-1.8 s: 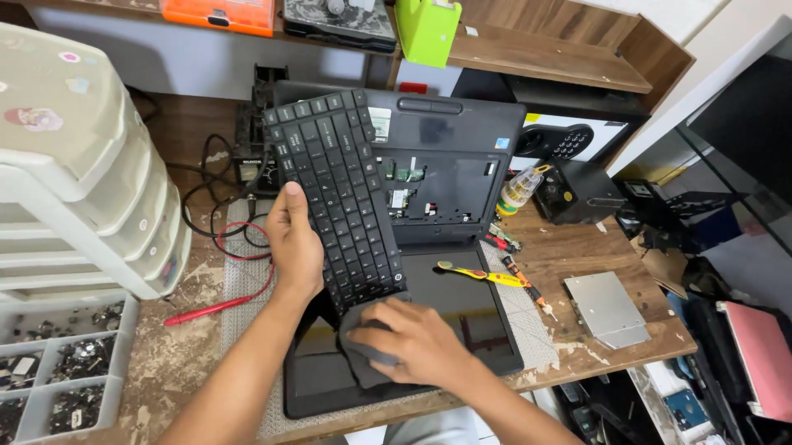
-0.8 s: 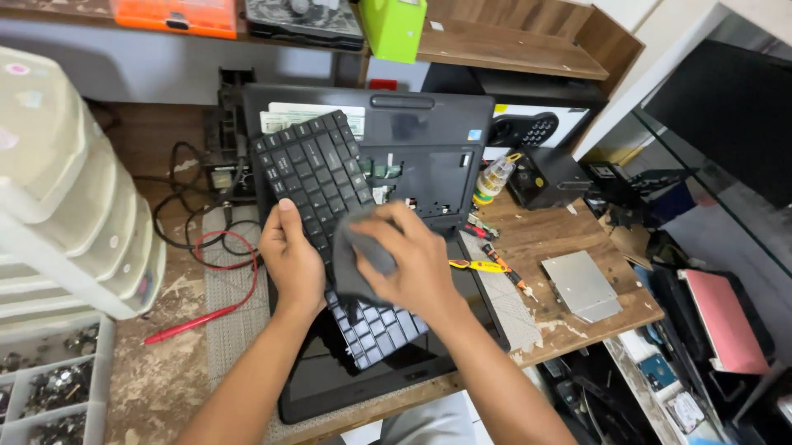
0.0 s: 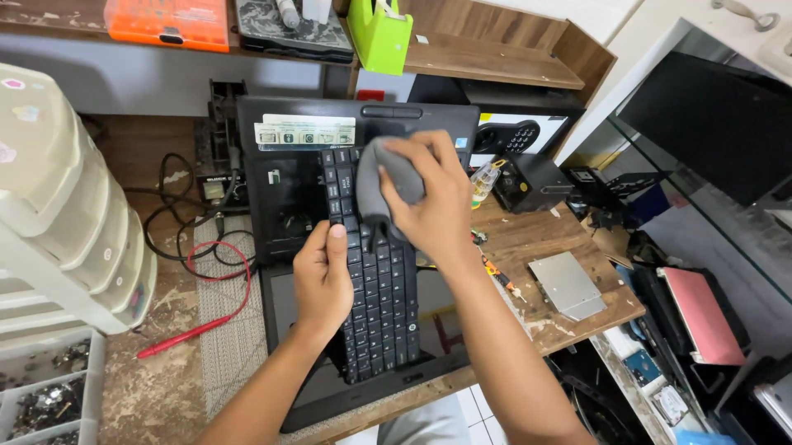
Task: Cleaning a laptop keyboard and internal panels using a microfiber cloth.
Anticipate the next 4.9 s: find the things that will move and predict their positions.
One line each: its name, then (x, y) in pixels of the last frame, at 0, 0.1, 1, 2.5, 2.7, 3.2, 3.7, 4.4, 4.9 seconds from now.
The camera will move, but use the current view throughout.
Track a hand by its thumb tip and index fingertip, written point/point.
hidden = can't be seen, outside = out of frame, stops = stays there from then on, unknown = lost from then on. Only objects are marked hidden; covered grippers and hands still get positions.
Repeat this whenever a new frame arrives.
black laptop keyboard with silver back: (371, 260) (364, 257) (327, 233) (314, 230) (299, 223) (295, 218) (323, 232) (304, 222) (275, 256)
gray microfiber cloth: (386, 185) (365, 182) (360, 337) (337, 237) (341, 312) (388, 309) (374, 260) (362, 306) (365, 358)
left hand: (334, 234)/(353, 242) (325, 229)/(347, 234) (279, 211)/(295, 203) (277, 217)/(295, 218) (239, 209)/(262, 210) (229, 216)/(244, 210) (271, 218)/(288, 218) (237, 216)/(260, 217) (264, 210)/(290, 196)
right hand: (389, 166)/(385, 146) (367, 168)/(366, 142) (353, 344)/(341, 329) (334, 243)/(330, 212) (334, 319)/(324, 297) (387, 304)/(389, 287) (374, 249)/(376, 234) (353, 318)/(341, 300) (351, 352)/(348, 328)

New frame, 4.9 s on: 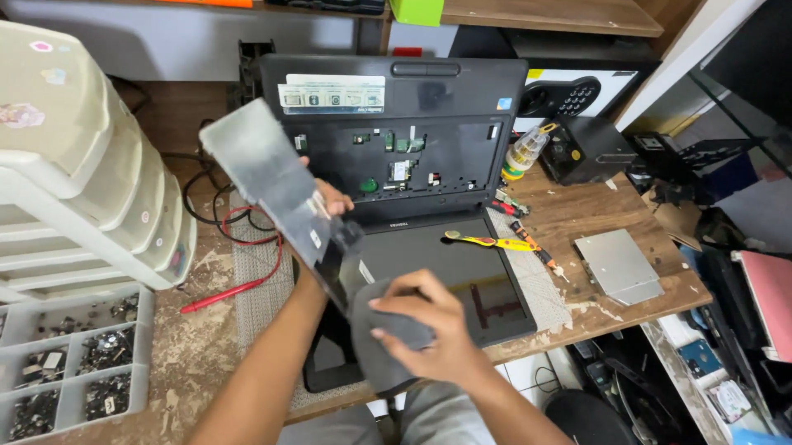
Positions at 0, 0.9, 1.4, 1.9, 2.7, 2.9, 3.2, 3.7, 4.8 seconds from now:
black laptop keyboard with silver back: (303, 225) (351, 187) (354, 213) (396, 279) (387, 272) (372, 276) (380, 250) (382, 237) (384, 236)
gray microfiber cloth: (389, 334) (390, 283) (455, 245) (428, 184) (477, 196) (422, 243) (423, 228) (415, 286) (395, 291)
left hand: (291, 178)/(318, 164) (288, 219)/(370, 177) (300, 182)/(384, 171) (382, 226)/(437, 253) (373, 222)/(441, 256) (357, 221)/(384, 236) (369, 190)/(402, 215) (357, 183)/(418, 208) (356, 215)/(406, 222)
right hand: (374, 327)/(372, 303) (385, 262)/(386, 242) (450, 236)/(456, 211) (423, 175)/(424, 146) (478, 179)/(475, 158) (422, 231)/(412, 214) (420, 219)/(412, 196) (402, 281)/(392, 262) (387, 289)/(372, 277)

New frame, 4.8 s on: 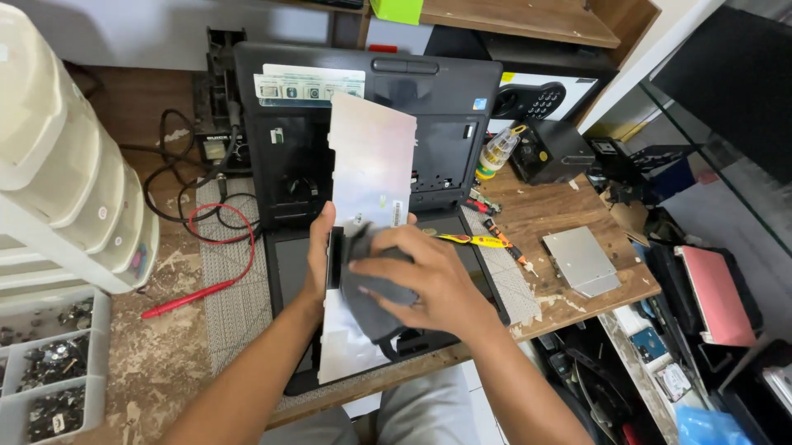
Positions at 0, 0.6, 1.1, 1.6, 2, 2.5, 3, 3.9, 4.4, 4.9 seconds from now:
black laptop keyboard with silver back: (363, 232) (360, 227) (370, 243) (373, 256) (370, 256) (346, 231) (334, 219) (338, 220) (365, 226) (408, 247)
gray microfiber cloth: (377, 287) (365, 297) (386, 242) (395, 209) (418, 176) (372, 290) (388, 318) (353, 336) (426, 283) (437, 290)
left hand: (333, 211)/(385, 218) (341, 203)/(386, 214) (353, 210)/(387, 208) (345, 204)/(395, 217) (357, 202)/(421, 233) (300, 196)/(357, 199) (297, 194)/(350, 170) (296, 199)/(347, 176) (325, 199)/(369, 186) (387, 219)/(379, 185)
right hand: (369, 285)/(355, 273) (359, 295)/(346, 288) (377, 247)/(370, 231) (395, 201)/(388, 178) (415, 169)/(414, 146) (371, 276)/(363, 251) (385, 314)/(379, 292) (350, 335)/(343, 313) (425, 261)/(430, 241) (430, 270)/(435, 253)

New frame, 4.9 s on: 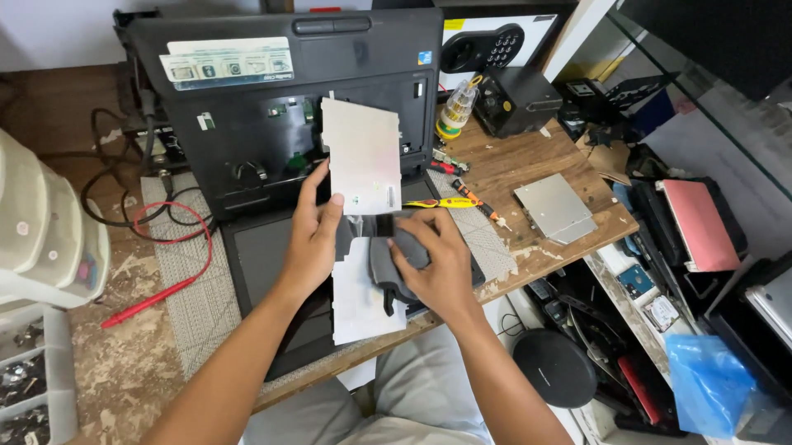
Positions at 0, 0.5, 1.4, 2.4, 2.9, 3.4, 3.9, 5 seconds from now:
black laptop keyboard with silver back: (365, 220) (373, 208) (373, 212) (379, 259) (372, 239) (367, 250) (374, 245) (389, 252)
gray microfiber cloth: (398, 260) (377, 262) (342, 240) (329, 180) (375, 246) (378, 254) (371, 268) (404, 232)
left hand: (337, 194)/(327, 160) (363, 216)/(344, 169) (277, 205)/(344, 164) (368, 250)/(379, 225) (342, 207)/(360, 181) (344, 212)/(365, 192) (348, 211)/(368, 195) (378, 235)/(382, 195)
right hand: (390, 240)/(392, 222) (374, 256)/(366, 238) (335, 226)/(325, 212) (318, 180)/(306, 161) (367, 243)/(359, 223) (379, 259)/(364, 237) (369, 271)/(359, 248) (396, 227)/(394, 210)

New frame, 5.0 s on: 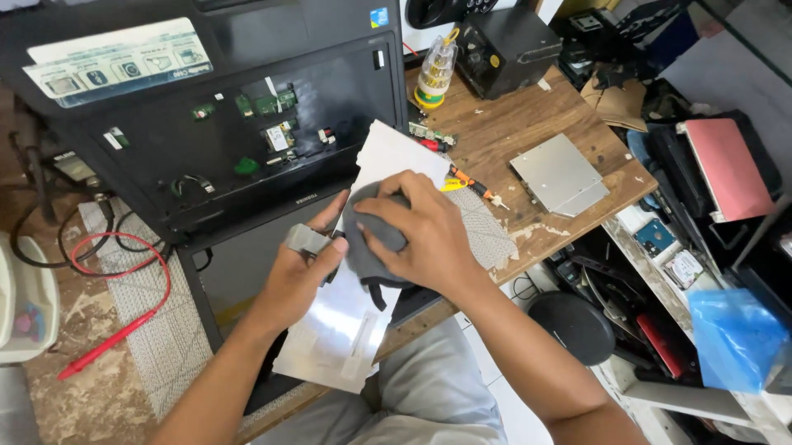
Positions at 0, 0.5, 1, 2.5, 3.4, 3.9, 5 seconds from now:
black laptop keyboard with silver back: (361, 260) (373, 261) (381, 277) (351, 217) (335, 226) (316, 205) (317, 199)
gray microfiber cloth: (375, 235) (372, 241) (400, 178) (356, 281) (322, 340) (332, 324) (326, 226)
left hand: (345, 244)/(347, 193) (360, 283)/(370, 230) (369, 293)/(381, 225) (283, 219)/(318, 185) (247, 222)/(292, 192) (235, 219)/(264, 234) (355, 292)/(324, 211)
right hand: (367, 229)/(359, 212) (377, 244)/(351, 239) (389, 162)/(377, 145) (348, 272)/(339, 255) (310, 345)/(295, 329) (316, 329)/(308, 316) (316, 218)/(302, 199)

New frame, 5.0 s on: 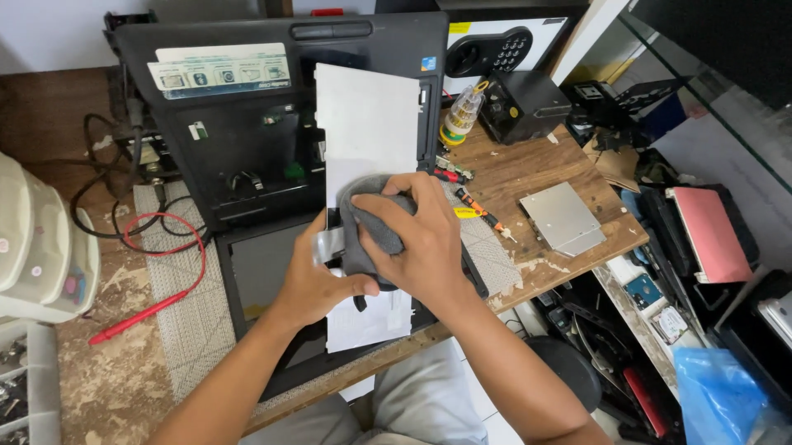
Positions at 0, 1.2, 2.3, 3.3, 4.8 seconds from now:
black laptop keyboard with silver back: (368, 204) (381, 232) (373, 265) (363, 288) (366, 278)
gray microfiber cloth: (371, 229) (446, 226) (470, 222) (462, 258) (441, 268)
left hand: (391, 289)/(370, 216) (378, 252)/(379, 227) (380, 263)/(380, 235) (378, 282)/(374, 241) (379, 263)/(374, 235)
right hand: (363, 221)/(356, 202) (429, 215)/(427, 196) (462, 203)/(457, 191) (453, 244)/(444, 238) (426, 257)/(417, 254)

